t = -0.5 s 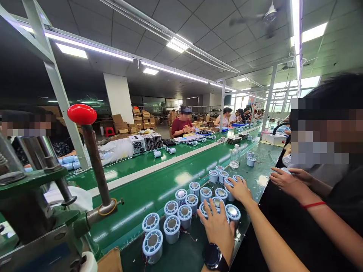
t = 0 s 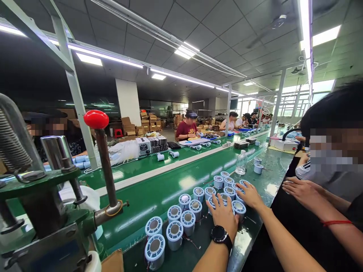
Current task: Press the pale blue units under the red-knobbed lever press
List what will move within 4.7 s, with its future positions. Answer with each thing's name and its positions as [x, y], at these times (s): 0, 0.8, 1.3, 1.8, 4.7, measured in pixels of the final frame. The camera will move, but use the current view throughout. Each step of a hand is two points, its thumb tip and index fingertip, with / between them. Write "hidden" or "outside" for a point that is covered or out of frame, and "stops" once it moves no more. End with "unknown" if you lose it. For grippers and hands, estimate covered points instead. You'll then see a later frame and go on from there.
pale blue round unit: [155, 251] [154, 252] [193, 235] [219, 229] hidden
pale blue round unit: [154, 228] [152, 229] [179, 214] [188, 208] hidden
pale blue round unit: [184, 202] [184, 202] [194, 203] [201, 200] hidden
left hand: [241, 213]/[229, 197] [170, 224]/[164, 211] [190, 232]/[184, 216] [213, 225]/[203, 209] unknown

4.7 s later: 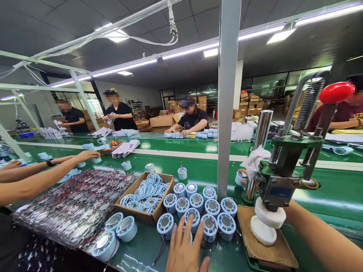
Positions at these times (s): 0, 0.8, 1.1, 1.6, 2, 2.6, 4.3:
pale blue round unit: hidden [214, 222] [133, 252] [153, 240] stops
pale blue round unit: hidden hidden hidden hidden [200, 236] [202, 235] [239, 260]
pale blue round unit: hidden hidden hidden hidden [172, 227] [176, 223] [192, 228]
left hand: [201, 256]/[208, 220] outside/[228, 246] [218, 253]/[218, 237] [208, 256]/[204, 228] [186, 238]/[188, 220] [184, 235]/[193, 220] [192, 222]/[195, 209]

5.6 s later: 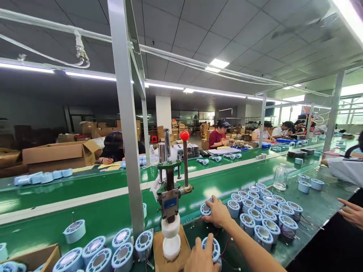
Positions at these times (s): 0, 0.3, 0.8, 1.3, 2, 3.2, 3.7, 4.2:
pale blue round unit: [208, 209] [211, 209] [219, 217] hidden hidden hidden hidden hidden
pale blue round unit: [211, 249] [210, 230] [232, 227] hidden hidden hidden hidden hidden
pale blue round unit: hidden hidden [146, 259] [146, 259] outside [195, 216] [201, 212] [204, 210]
pale blue round unit: hidden hidden outside outside outside hidden [211, 237] [217, 238]
left hand: outside/[211, 235] [212, 240]/[209, 221] [232, 241]/[228, 225] unknown
right hand: [205, 217]/[207, 203] [209, 214]/[210, 203] [221, 215]/[214, 202] [204, 205]/[202, 207] outside [192, 222]/[194, 211] [195, 215]/[195, 207] [208, 208]/[206, 197]

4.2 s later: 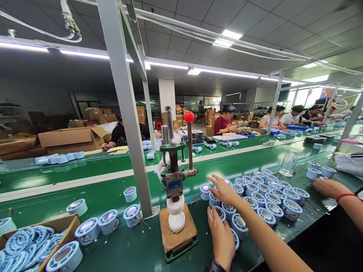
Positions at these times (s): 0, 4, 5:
pale blue round unit: hidden outside [86, 225]
left hand: [220, 224]/[213, 208] outside/[82, 260] [86, 222]/[81, 214]
right hand: [211, 189]/[209, 179] outside outside

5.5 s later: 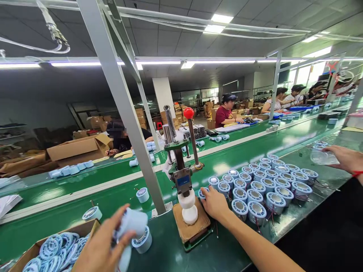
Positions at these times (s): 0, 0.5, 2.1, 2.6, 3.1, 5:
pale blue round unit: hidden hidden [112, 217] [112, 217] [143, 202] outside
pale blue round unit: [204, 194] [211, 189] hidden hidden hidden hidden
pale blue round unit: [130, 225] [225, 240] hidden hidden hidden hidden
pale blue round unit: hidden hidden [103, 270] outside outside outside
left hand: [126, 227]/[126, 208] [224, 254]/[222, 224] outside/[121, 259] [138, 208]/[139, 199] [146, 203]/[140, 201] outside/[175, 271]
right hand: [204, 199]/[203, 189] [212, 190]/[211, 182] unknown

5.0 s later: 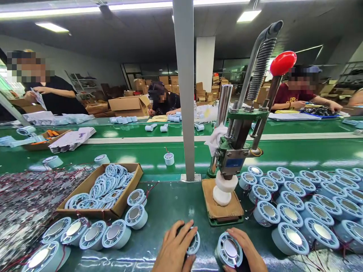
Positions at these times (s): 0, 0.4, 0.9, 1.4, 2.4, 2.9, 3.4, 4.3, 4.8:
pale blue round unit: [229, 251] [207, 239] [204, 238] [199, 222] [222, 197] stops
pale blue round unit: [169, 159] [169, 159] [169, 159] [169, 159] [169, 159] [171, 172] [168, 213] [168, 211] [218, 245]
pale blue slotted ring cover: [192, 242] [207, 237] [204, 234] [201, 220] hidden hidden hidden hidden hidden
pale blue slotted ring cover: hidden hidden hidden hidden hidden hidden hidden [104, 193] [173, 227]
left hand: [185, 259]/[194, 226] [202, 260]/[203, 212] [202, 254]/[196, 213] [205, 231]/[200, 209] [179, 152]/[177, 148] [178, 171]/[175, 167] [130, 188]/[124, 184] [107, 194]/[114, 188] [171, 231]/[178, 216]
right hand: [228, 256]/[225, 232] [211, 249]/[210, 221] [209, 246]/[214, 218] [255, 184]/[247, 159] unknown

